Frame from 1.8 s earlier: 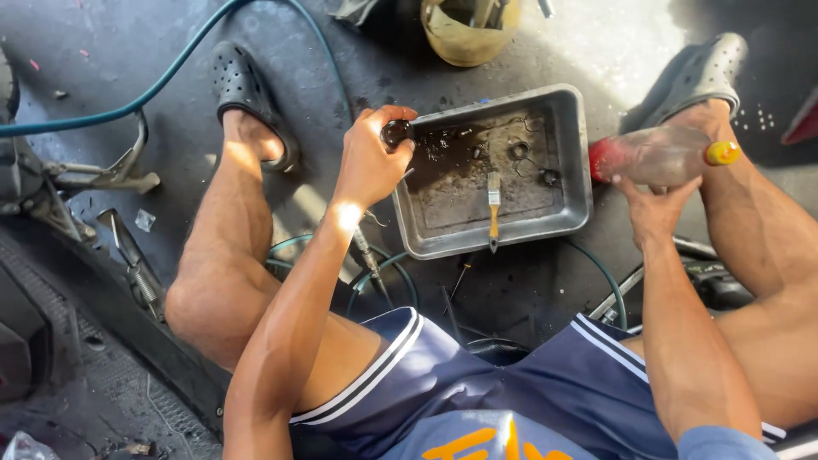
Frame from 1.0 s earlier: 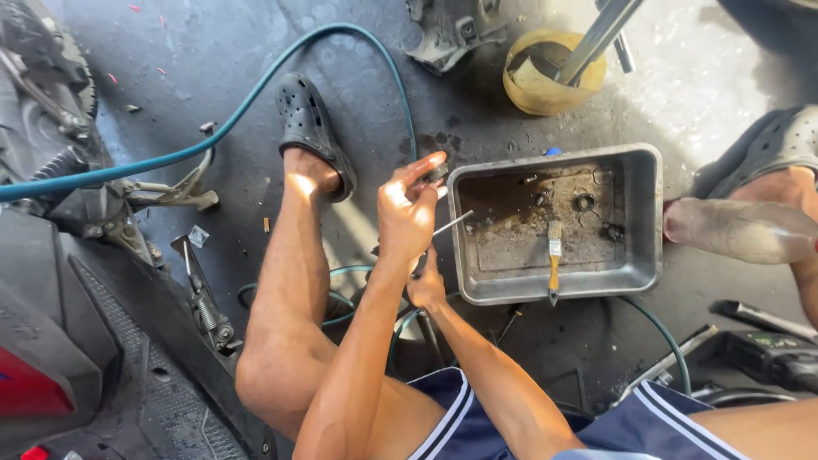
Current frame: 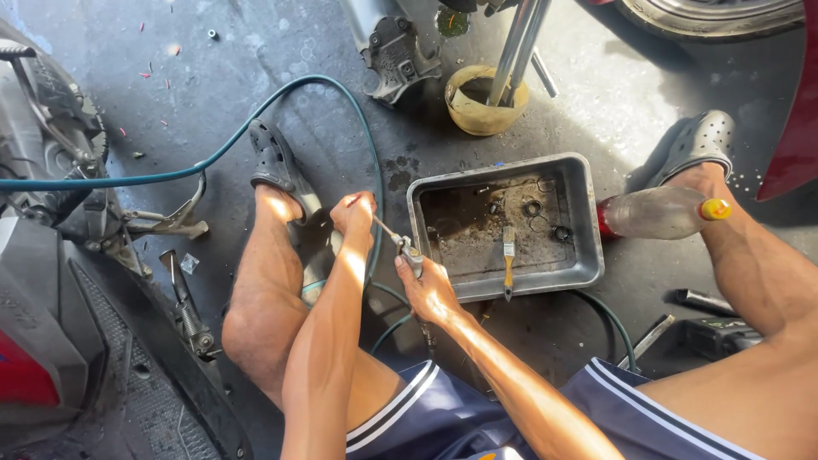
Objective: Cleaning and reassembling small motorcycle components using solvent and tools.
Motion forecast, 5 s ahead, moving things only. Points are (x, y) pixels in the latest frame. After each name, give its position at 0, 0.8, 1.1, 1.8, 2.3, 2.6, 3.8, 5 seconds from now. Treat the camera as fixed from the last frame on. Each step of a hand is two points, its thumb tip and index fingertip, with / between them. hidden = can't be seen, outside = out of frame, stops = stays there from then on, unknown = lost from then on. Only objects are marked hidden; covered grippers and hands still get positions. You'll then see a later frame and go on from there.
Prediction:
small black and metal ring seal: (369, 197) (371, 205) (367, 209) (362, 208) (364, 209) (364, 209) (360, 205) (420, 161)
metal air blow gun on hose: (409, 254) (418, 250) (423, 251) (433, 250) (429, 254) (426, 254) (427, 265) (424, 280)
left hand: (372, 196)/(366, 194) (364, 197)/(362, 205) (364, 194)/(363, 199) (368, 194)/(371, 197) (361, 195)/(372, 195) (363, 195)/(374, 193) (349, 195)/(362, 196) (403, 164)/(418, 140)
right hand: (395, 257)/(401, 279) (398, 254)/(403, 276) (405, 251)/(405, 264) (412, 252)/(413, 275) (407, 257)/(408, 270) (404, 259)/(404, 275) (408, 267)/(413, 281) (409, 286)/(413, 292)

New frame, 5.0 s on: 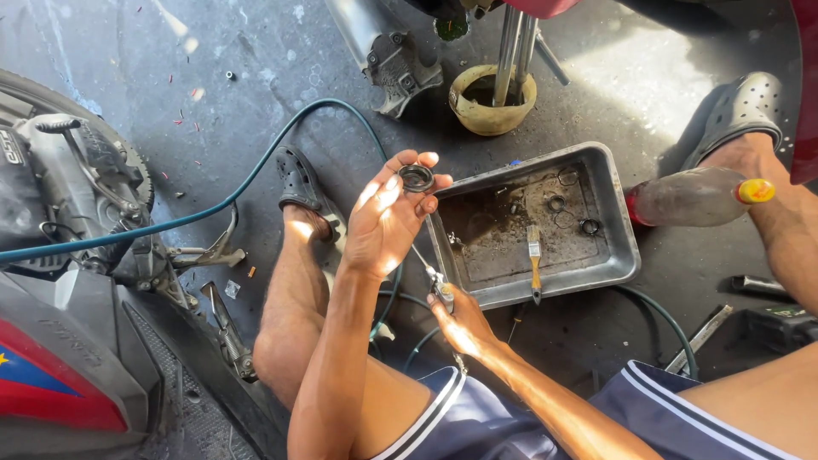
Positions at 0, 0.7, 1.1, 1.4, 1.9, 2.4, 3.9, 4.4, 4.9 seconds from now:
small black and metal ring seal: (414, 178) (402, 171) (401, 165) (401, 164) (400, 170) (420, 194) (519, 232) (531, 237) (534, 243)
metal air blow gun on hose: (441, 290) (437, 292) (427, 302) (426, 297) (395, 297) (395, 297) hidden hidden hidden
left hand: (397, 183)/(410, 156) (379, 170)/(383, 160) (378, 166)/(383, 159) (377, 165)/(384, 155) (374, 161)/(397, 146) (400, 166)/(426, 165) (508, 220)/(522, 191) (525, 260)/(537, 189) (518, 268)/(536, 196)
right hand: (427, 297)/(434, 302) (425, 303)/(433, 292) (412, 329)/(423, 295) (411, 328)/(430, 286) (430, 328)/(425, 308) (437, 311)/(432, 291) (539, 260)/(565, 216) (544, 256)/(567, 215) (550, 259)/(571, 219)

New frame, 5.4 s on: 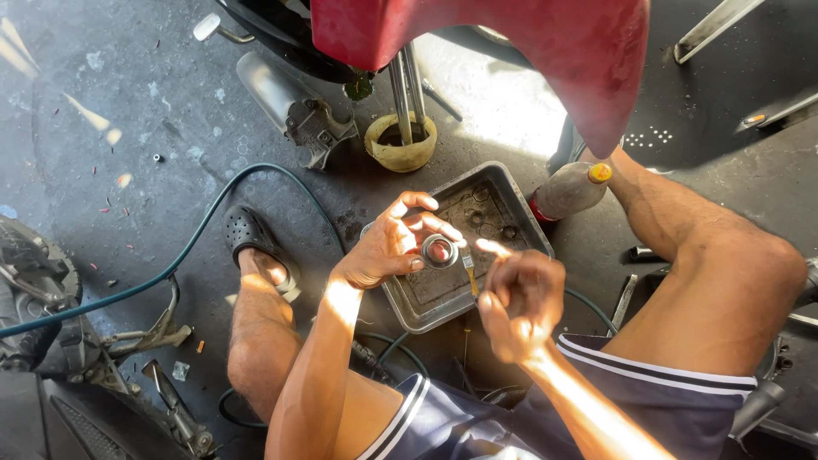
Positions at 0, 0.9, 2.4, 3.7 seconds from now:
left hand: (426, 268)/(433, 206) (437, 252)/(452, 232) (473, 229)/(496, 190) (476, 225)/(469, 196)
right hand: (481, 297)/(510, 263) (452, 299)/(462, 236) (687, 381)/(751, 321) (656, 431)/(641, 405)

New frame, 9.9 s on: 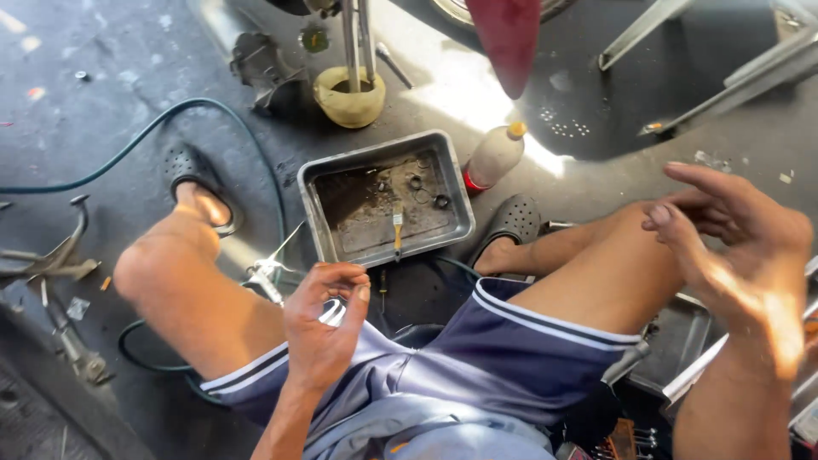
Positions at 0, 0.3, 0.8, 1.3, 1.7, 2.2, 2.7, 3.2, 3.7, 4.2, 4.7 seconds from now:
small black and metal ring seal: (332, 310) (353, 241) hidden hidden hidden (416, 199) (366, 207) (363, 206) (366, 208) (370, 183) (319, 178)
plastic solvent bottle with yellow cap: (493, 157) (493, 157) (394, 163) (380, 178) (492, 182) (462, 204) (405, 211) (401, 218) (400, 220) (408, 205) (493, 169)
left hand: (364, 285)/(363, 274) (371, 249)/(372, 230) (395, 241)/(359, 164) (398, 231)/(358, 198) (435, 236)/(437, 228) (424, 202)/(417, 191) (365, 199)/(368, 193) (371, 210)/(369, 191) (380, 210)/(371, 197) (375, 182)/(374, 172) (324, 179)/(316, 177)
right hand: (658, 208)/(670, 171) (518, 156)/(516, 117) (376, 187)/(387, 163) (360, 198)/(394, 160) (481, 219)/(511, 159) (466, 244)/(479, 190) (429, 243)/(417, 196) (429, 249)/(413, 201) (430, 251)/(416, 205) (426, 249)/(429, 181) (470, 187)/(526, 171)

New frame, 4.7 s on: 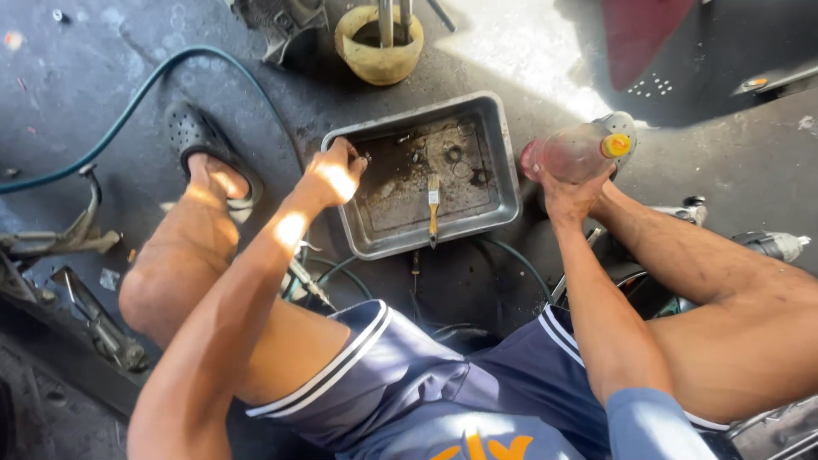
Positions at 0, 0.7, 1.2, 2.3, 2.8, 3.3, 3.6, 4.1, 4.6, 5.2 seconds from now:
small black and metal ring seal: (359, 160) (373, 143) (391, 126) (392, 134) (325, 133) (257, 106) (257, 137) (257, 165) (260, 160) (262, 151)
metal air blow gun on hose: (298, 266) (298, 266) (298, 266) (298, 266) (298, 266) (296, 249) (338, 232) (325, 223) (323, 221) (329, 216)
thin screwdriver with black and yellow handle: (415, 273) (415, 264) (463, 263) (525, 235) (475, 277) (467, 280) stops
left hand: (366, 162)/(356, 157) (380, 148)/(384, 136) (381, 127)/(404, 107) (408, 151)/(411, 127) (342, 133)/(347, 120) (263, 104)/(256, 112) (244, 116)/(239, 111) (254, 149)/(236, 155) (255, 145)/(249, 148) (257, 136)/(260, 142)
right hand: (535, 169)/(609, 153) (413, 274)/(434, 280) (456, 277)/(462, 273) (498, 234)/(494, 222) (437, 281)/(431, 269) (283, 268)/(300, 235) (315, 244)/(326, 220) (317, 246)/(315, 245) (314, 243)/(315, 242) (319, 237)/(324, 240)

